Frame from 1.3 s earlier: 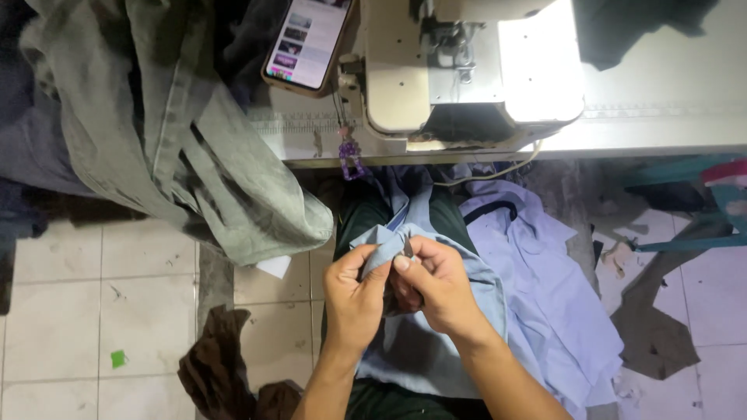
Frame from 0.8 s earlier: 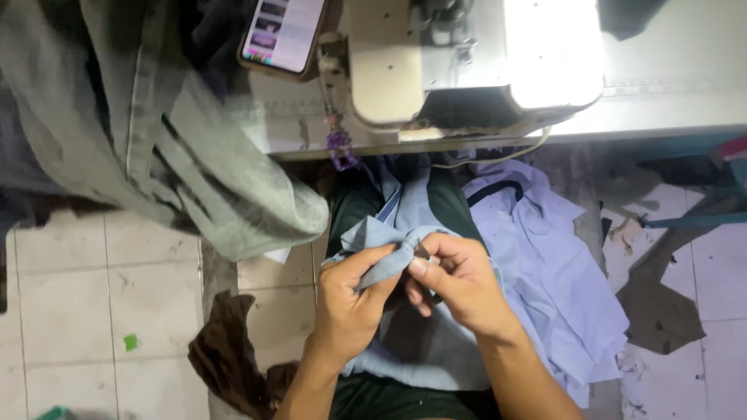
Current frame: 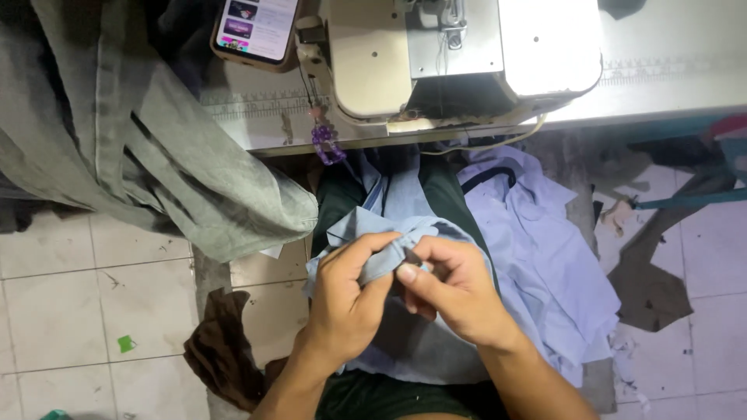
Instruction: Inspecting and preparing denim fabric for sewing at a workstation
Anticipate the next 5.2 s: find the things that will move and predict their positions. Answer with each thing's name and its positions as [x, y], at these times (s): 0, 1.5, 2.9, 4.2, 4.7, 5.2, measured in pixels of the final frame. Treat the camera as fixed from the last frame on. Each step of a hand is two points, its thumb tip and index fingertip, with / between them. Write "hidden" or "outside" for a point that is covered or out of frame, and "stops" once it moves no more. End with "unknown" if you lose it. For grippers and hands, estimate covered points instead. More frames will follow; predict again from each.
light blue denim jeans: [403, 289] [417, 285] [417, 291] [405, 297] [414, 294] [418, 285]
small thread snips with teal handle: [414, 261] [414, 260] [442, 279] [422, 256] [430, 249] [441, 243]
left hand: [390, 267]/[402, 239] [394, 266]/[395, 248] [423, 253]/[399, 255] [394, 245]/[408, 242] [399, 245]/[412, 242] [394, 249]/[396, 254]
right hand: [402, 269]/[412, 285] [403, 265]/[405, 273] [399, 284]/[428, 250] [414, 263]/[412, 273] [419, 255]/[423, 266] [407, 253]/[405, 267]

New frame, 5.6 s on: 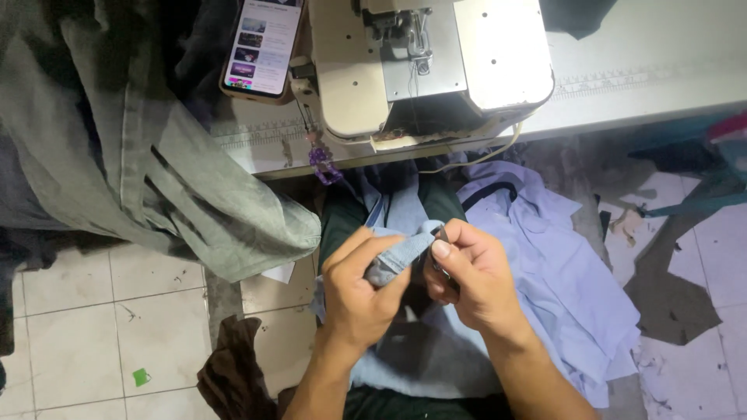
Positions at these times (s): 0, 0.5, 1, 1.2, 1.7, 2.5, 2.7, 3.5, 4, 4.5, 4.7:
left hand: [403, 254]/[407, 242] [428, 231]/[444, 231] [402, 262]/[413, 258] [413, 260]/[423, 250] [419, 263]/[420, 248] [414, 260]/[418, 246] [401, 261]/[411, 245] [406, 259]/[406, 248] [413, 251]/[418, 244] [404, 272]/[407, 251] [405, 263]/[413, 248]
right hand: [436, 244]/[443, 259] [441, 240]/[435, 255] [436, 261]/[442, 279] [427, 262]/[436, 277] [440, 251]/[449, 269] [437, 248]/[445, 268] [433, 253]/[437, 268] [430, 249]/[436, 270] [423, 251]/[427, 272] [432, 255]/[437, 272] [429, 256]/[431, 273]

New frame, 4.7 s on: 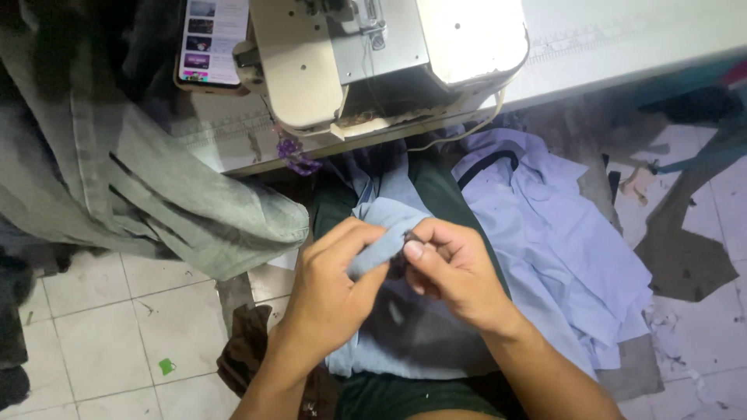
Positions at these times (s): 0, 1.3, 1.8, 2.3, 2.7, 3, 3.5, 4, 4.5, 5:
light blue denim jeans: [397, 280] [417, 272] [401, 272] [397, 274] [393, 279] [391, 278] [391, 276] [396, 272] [395, 279] [390, 277]
small thread snips with teal handle: [412, 238] [557, 182] [409, 259] [407, 258] [407, 261] [389, 273] [400, 270] [409, 282] [402, 269] [393, 278]
left hand: [382, 258]/[389, 242] [376, 267]/[389, 258] [386, 259]/[391, 254] [382, 268]/[388, 259] [368, 276]/[379, 263] [366, 285]/[368, 283] [373, 275]/[375, 282] [376, 280]/[378, 272] [377, 280]/[377, 272] [365, 288]/[373, 282]
right hand: [406, 249]/[411, 265] [504, 179]/[517, 162] [403, 265]/[409, 285] [400, 266]/[405, 286] [405, 268]/[416, 287] [379, 280]/[387, 292] [392, 276]/[398, 294] [391, 288]/[401, 299] [394, 277]/[402, 291] [379, 286]/[389, 299]

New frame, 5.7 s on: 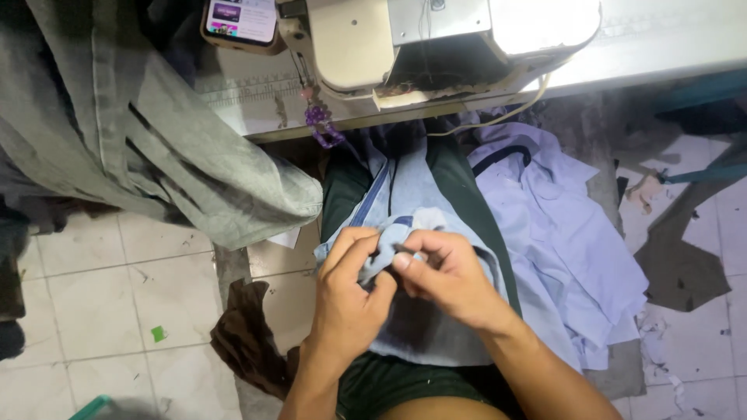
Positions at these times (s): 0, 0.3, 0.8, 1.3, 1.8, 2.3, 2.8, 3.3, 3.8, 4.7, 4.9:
light blue denim jeans: [404, 257] [404, 256] [408, 259] [407, 261] [408, 251] [401, 253] [407, 265] [423, 258] [442, 270] [430, 272] [431, 273]
small thread snips with teal handle: [411, 253] [412, 247] [429, 251] [429, 248] [425, 268] [421, 252] [458, 247] [603, 178] [627, 171] [673, 157] [632, 171]
left hand: [379, 267]/[387, 244] [384, 257]/[391, 248] [393, 267]/[397, 244] [402, 255]/[407, 246] [379, 281]/[381, 258] [384, 262]/[392, 262] [371, 266]/[375, 239] [328, 162]/[360, 144] [336, 203]/[341, 183] [401, 383]/[387, 364] [398, 363]/[383, 359]
right hand: [397, 259]/[402, 272] [401, 252]/[404, 266] [412, 255]/[421, 270] [421, 251]/[427, 271] [403, 272]/[411, 285] [405, 255]/[407, 272] [429, 256]/[440, 253] [564, 166]/[570, 152] outside/[720, 108] [620, 169]/[632, 153] [591, 179]/[596, 166]

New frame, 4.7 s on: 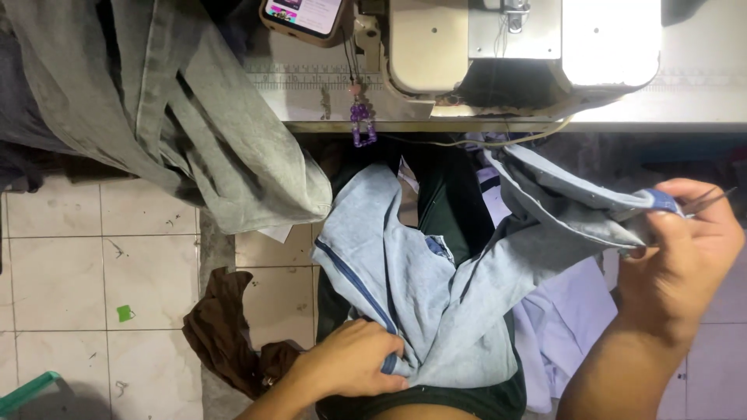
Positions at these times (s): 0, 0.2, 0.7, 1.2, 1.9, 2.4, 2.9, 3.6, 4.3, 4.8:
light blue denim jeans: [449, 280] [450, 282] [439, 301] [436, 284] [439, 299] [442, 304] [438, 289] [435, 293] [461, 285] [447, 309]
small thread snips with teal handle: [704, 203] [663, 210] [577, 255] [533, 270] [552, 257] [527, 263] [518, 279] [595, 263] hidden hidden
left hand: [404, 387]/[390, 367] [404, 367]/[387, 361] [522, 268]/[535, 242] [409, 166]/[423, 173] [466, 239]/[456, 251] [480, 246]/[474, 251] [369, 180]/[369, 185] [458, 268]/[473, 202] [358, 209]/[349, 177] [424, 324]/[444, 334]
right hand: [651, 207]/[664, 194] [622, 212]/[627, 201] [564, 268]/[559, 287] [511, 278]/[501, 273] [514, 253]/[521, 254] [476, 261]/[490, 241] [472, 277]/[484, 279] [561, 272]/[556, 270] [705, 237]/[675, 228] [518, 235]/[526, 206]

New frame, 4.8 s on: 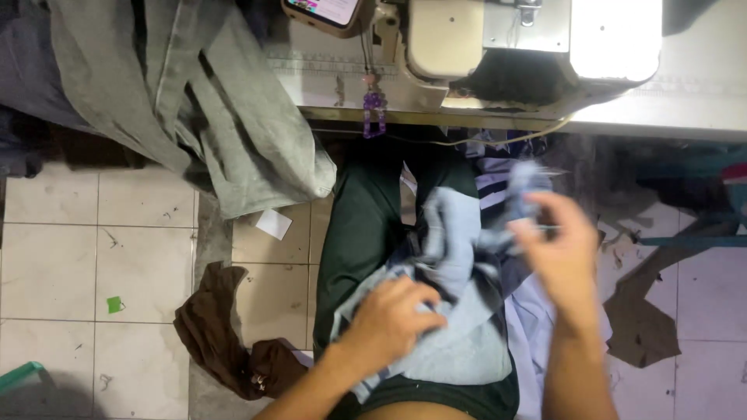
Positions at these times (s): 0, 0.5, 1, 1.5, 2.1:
light blue denim jeans: [444, 297] [436, 293] [415, 284] [416, 259] [368, 301]
small thread snips with teal handle: hidden [502, 239] [509, 236] [465, 261] hidden
left hand: [420, 312]/[441, 322] [424, 307]/[414, 292] [414, 266]/[426, 222] [348, 264]/[315, 225] [356, 361]/[324, 317]
right hand: [515, 226]/[524, 200] [476, 232]/[475, 234] [473, 232]/[475, 234] [443, 270]/[449, 248] [422, 371]/[391, 331]

